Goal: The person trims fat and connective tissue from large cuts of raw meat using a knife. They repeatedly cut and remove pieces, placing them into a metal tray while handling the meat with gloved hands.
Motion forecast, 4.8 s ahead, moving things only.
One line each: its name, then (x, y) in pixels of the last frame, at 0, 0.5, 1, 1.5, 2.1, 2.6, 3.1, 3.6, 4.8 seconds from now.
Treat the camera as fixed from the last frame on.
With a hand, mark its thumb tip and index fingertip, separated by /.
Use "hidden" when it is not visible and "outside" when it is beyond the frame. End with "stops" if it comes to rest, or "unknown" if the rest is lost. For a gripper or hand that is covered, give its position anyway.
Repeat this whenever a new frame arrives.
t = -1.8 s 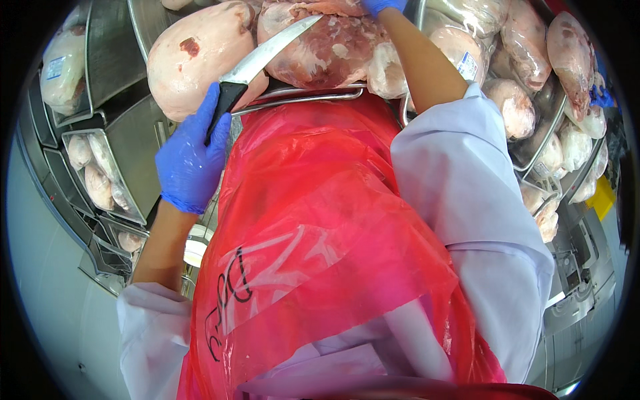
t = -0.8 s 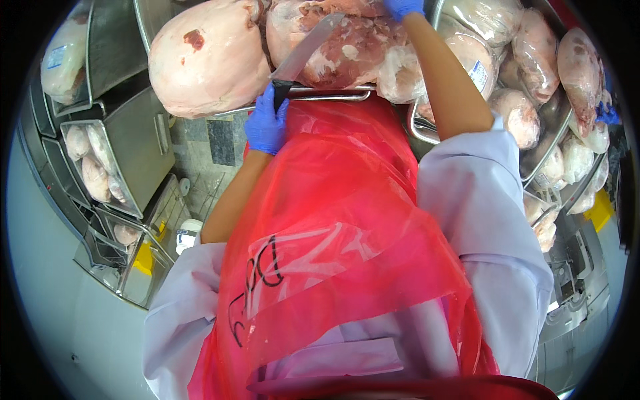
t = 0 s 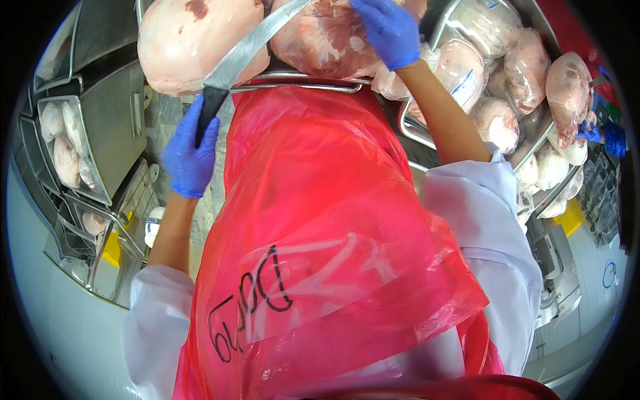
large knife with black handle: (238, 58) outside outside outside (313, 41) (293, 46) outside hidden hidden
left hand: (216, 121)/(200, 96) (175, 36)/outside (243, 44)/(270, 2) (221, 18)/outside (297, 105)/(288, 85) (274, 93)/(262, 75) (216, 19)/outside unknown
right hand: (363, 22)/(354, 3) (347, 44)/(351, 21) (332, 61)/(350, 34) stops

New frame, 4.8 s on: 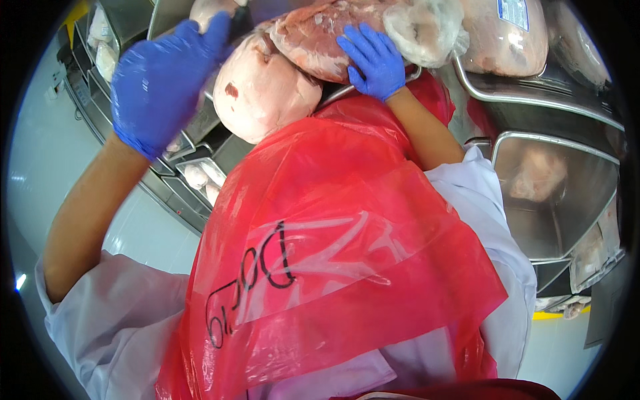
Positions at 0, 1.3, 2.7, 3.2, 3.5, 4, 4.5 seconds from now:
large knife with black handle: hidden outside (249, 77) (288, 64) (313, 56) (216, 63) (288, 66)
left hand: (216, 51)/(233, 13) outside (216, 130)/(212, 108) (276, 119)/(268, 92) (321, 104)/(304, 86) (166, 111)/(166, 90) (291, 115)/(276, 94)
right hand: (350, 64)/(338, 39) (351, 64)/(343, 36) (354, 64)/(345, 34) (349, 68)/(342, 39) (368, 79)/(358, 53) (379, 79)/(373, 52) (379, 83)/(372, 55)

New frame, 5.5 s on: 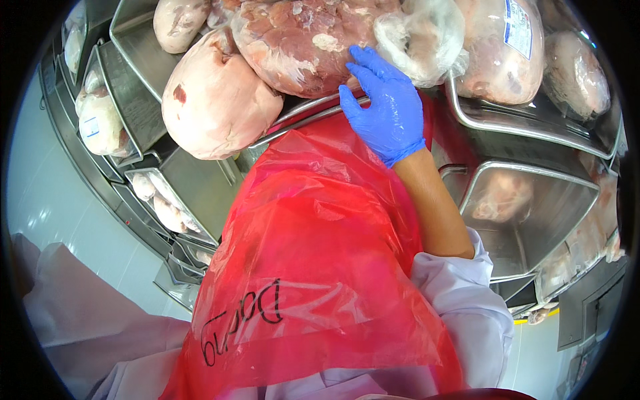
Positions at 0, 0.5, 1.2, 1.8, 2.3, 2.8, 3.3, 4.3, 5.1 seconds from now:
large knife with black handle: hidden hidden (194, 49) (216, 54) (253, 58) hidden hidden hidden (194, 32)
right hand: (345, 86)/(352, 67) (368, 42)/(374, 23) outside (346, 8)/outside outside (362, 2)/outside outside outside outside

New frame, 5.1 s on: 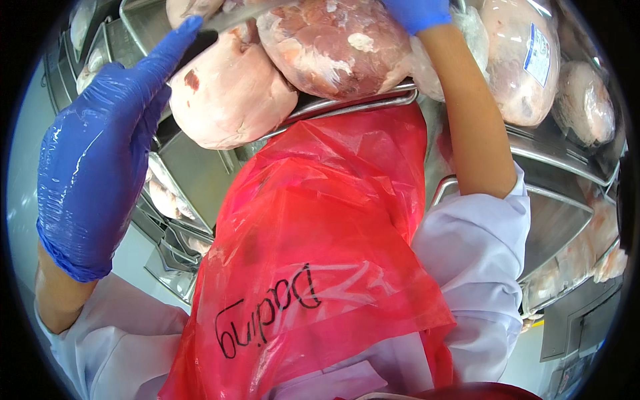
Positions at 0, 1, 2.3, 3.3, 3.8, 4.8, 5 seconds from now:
large knife with black handle: (222, 23) outside hidden (227, 75) (255, 50) (238, 83) (200, 53)
left hand: (145, 97)/(174, 46) (183, 60)/(226, 1) (175, 83)/(182, 42) (212, 128)/(214, 91) (227, 102)/(229, 68) (215, 138)/(211, 103) (158, 102)/(162, 69)

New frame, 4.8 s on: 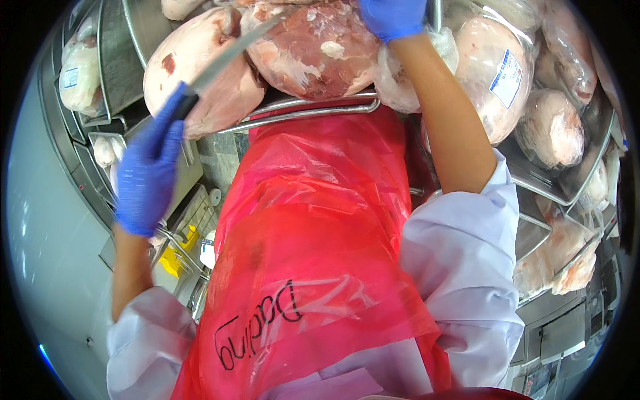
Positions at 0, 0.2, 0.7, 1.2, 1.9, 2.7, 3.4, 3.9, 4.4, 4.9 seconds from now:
large knife with black handle: (215, 68) (188, 33) (227, 44) (246, 60) (228, 52) (227, 24) (190, 55) (122, 4) outside hidden
left hand: (183, 119)/(186, 84) (140, 73)/(150, 42) (200, 79)/(196, 61) (235, 110)/(219, 77) (208, 112)/(212, 75) (188, 70)/(197, 40) (150, 107)/(154, 72) unknown
right hand: outside outside outside outside outside outside (353, 18)/(364, 8) (324, 42)/(365, 16) (308, 5)/outside (307, 19)/outside

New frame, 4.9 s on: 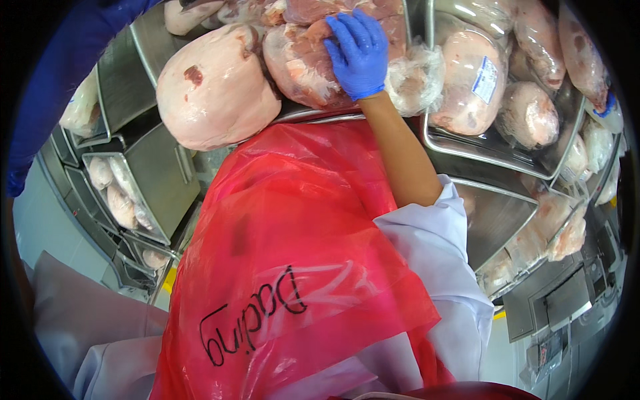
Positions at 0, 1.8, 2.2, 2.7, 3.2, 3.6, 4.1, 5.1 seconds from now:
right hand: (325, 41)/(326, 20) (336, 39)/(344, 14) (334, 50)/(343, 22) (335, 51)/(344, 23) (328, 52)/(328, 25) (328, 50)/(332, 23) (325, 41)/(326, 17) (332, 46)/(341, 15)

